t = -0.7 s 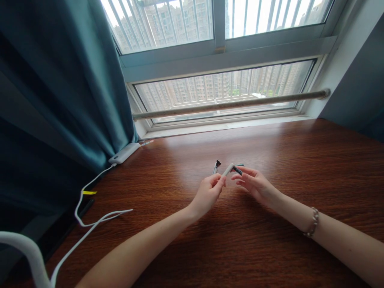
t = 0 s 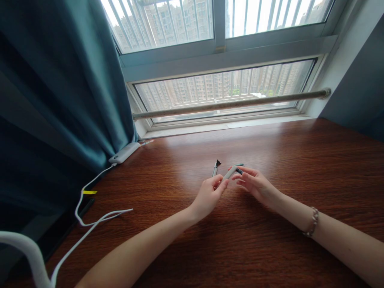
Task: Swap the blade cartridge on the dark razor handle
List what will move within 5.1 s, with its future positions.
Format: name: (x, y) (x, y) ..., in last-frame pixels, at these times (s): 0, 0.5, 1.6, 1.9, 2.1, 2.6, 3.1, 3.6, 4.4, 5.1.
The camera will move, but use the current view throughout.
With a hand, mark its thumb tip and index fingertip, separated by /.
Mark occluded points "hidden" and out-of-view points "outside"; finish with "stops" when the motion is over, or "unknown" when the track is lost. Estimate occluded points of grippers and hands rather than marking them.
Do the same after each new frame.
white toothbrush: (222, 182) (225, 192) (225, 195) (219, 191) (217, 193) (218, 191) (217, 180) (217, 180) (220, 182) (219, 184)
black and green blade cartridge: (239, 171) (237, 169) (237, 170) (236, 173) (231, 180) (232, 183) (236, 175) (238, 170) (239, 174) (240, 168)
left hand: (229, 181)/(227, 191) (233, 185)/(234, 195) (233, 184)/(233, 196) (226, 178)/(228, 187) (231, 181)/(228, 188) (231, 183)/(231, 188) (224, 172)/(229, 181) (223, 174)/(225, 185) (227, 178)/(230, 189) (226, 179)/(227, 191)
right hand: (241, 174)/(234, 169) (242, 174)/(234, 169) (242, 174)/(233, 170) (240, 178)/(232, 172) (234, 189)/(227, 176) (231, 193)/(227, 177) (236, 183)/(232, 170) (238, 177)/(235, 165) (237, 181)/(234, 167) (240, 176)/(237, 165)

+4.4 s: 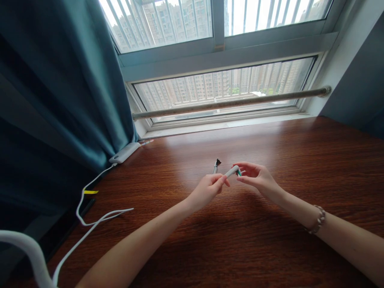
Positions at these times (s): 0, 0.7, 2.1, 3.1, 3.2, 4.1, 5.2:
white toothbrush: (220, 181) (219, 183) (220, 183) (221, 187) (222, 190) (219, 185) (218, 184)

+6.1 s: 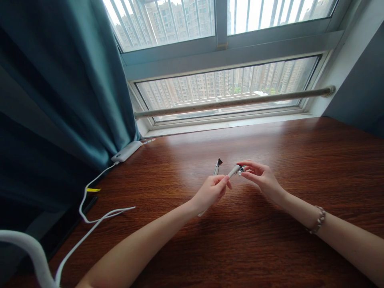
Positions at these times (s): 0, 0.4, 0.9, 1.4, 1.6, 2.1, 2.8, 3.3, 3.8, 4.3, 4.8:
black and green blade cartridge: (241, 169) (241, 169) (243, 167) (243, 168) (243, 169) (243, 169) (242, 171) (242, 171) (239, 170) (234, 180) (234, 181)
left hand: (230, 176)/(232, 189) (229, 177)/(231, 189) (227, 175)/(229, 187) (229, 175)/(231, 188) (232, 179)/(234, 192) (231, 178)/(232, 190) (230, 179)/(230, 189) (231, 179)/(233, 190) (224, 171)/(227, 183) (235, 183)/(232, 191) (234, 182)/(233, 189)
right hand: (242, 174)/(238, 165) (243, 173)/(239, 164) (247, 168)/(240, 164) (248, 168)/(239, 165) (246, 169)/(239, 165) (246, 168)/(239, 161) (245, 167)/(236, 166) (245, 167)/(235, 167) (244, 167)/(238, 163) (234, 190)/(236, 165) (235, 191)/(232, 174)

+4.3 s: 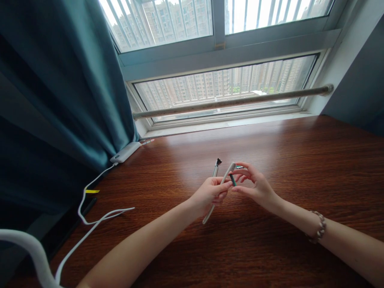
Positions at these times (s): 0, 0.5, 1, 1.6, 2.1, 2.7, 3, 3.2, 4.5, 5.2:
black and green blade cartridge: (233, 180) (233, 181) (236, 172) (236, 172) (238, 172) (239, 170) (240, 170) (240, 168) (241, 170) (233, 182)
left hand: (233, 183)/(231, 191) (233, 182)/(231, 188) (229, 176)/(235, 184) (227, 173)/(232, 187) (229, 175)/(232, 191) (229, 176)/(232, 192) (229, 176)/(234, 191) (230, 177)/(233, 193) (229, 175)/(233, 191) (232, 179)/(230, 187)
right hand: (233, 189)/(235, 165) (234, 191)/(231, 174) (238, 178)/(234, 167) (238, 179)/(234, 168) (238, 178)/(235, 167) (240, 175)/(237, 167) (240, 174)/(238, 167) (241, 173)/(238, 166) (243, 170)/(238, 169) (234, 190)/(228, 176)

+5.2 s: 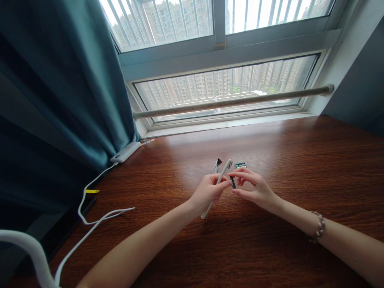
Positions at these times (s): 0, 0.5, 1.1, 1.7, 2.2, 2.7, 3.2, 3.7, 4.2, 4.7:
white toothbrush: (217, 186) (217, 186) (221, 187) (221, 187) (217, 186) (220, 192) (233, 199) (243, 200) (244, 202) (245, 204)
black and green blade cartridge: (233, 182) (233, 184) (242, 168) (241, 170) (239, 170) (251, 161) (252, 160) (248, 168) (249, 164) (251, 158)
left hand: (232, 180)/(230, 188) (232, 182)/(230, 188) (228, 175)/(237, 189) (229, 177)/(231, 191) (226, 174)/(227, 187) (228, 179)/(229, 188) (236, 181)/(234, 193) (242, 183)/(236, 193) (242, 184)/(234, 187) (243, 185)/(235, 190)
right hand: (234, 191)/(228, 176) (232, 196)/(229, 177) (244, 169)/(237, 166) (243, 170)/(235, 169) (245, 168)/(236, 167) (256, 154)/(249, 157) (254, 156)/(248, 156) (247, 173)/(244, 165) (252, 165)/(247, 160) (257, 156)/(247, 160)

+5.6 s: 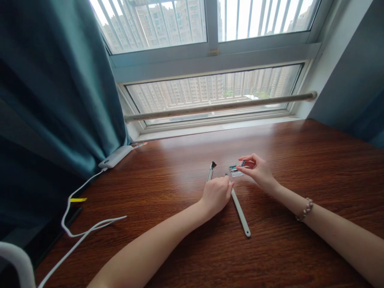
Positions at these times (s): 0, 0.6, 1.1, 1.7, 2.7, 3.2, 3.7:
black and green blade cartridge: (243, 164) (241, 161) (251, 149) (254, 156) (243, 165) stops
clear tray of blade cartridges: (236, 171) (236, 171) (243, 166) (250, 166) (239, 161) stops
left hand: (233, 184)/(228, 188) (240, 178)/(235, 170) (246, 176)/(239, 154) (254, 178)/(245, 156) (247, 172)/(234, 152) (247, 171)/(234, 153) (243, 167)/(233, 151)
right hand: (238, 169)/(244, 163) (239, 169)/(240, 157) (253, 159)/(248, 145) (260, 162)/(254, 155) (250, 162)/(250, 163) (248, 163)/(245, 161) (246, 164)/(245, 163)

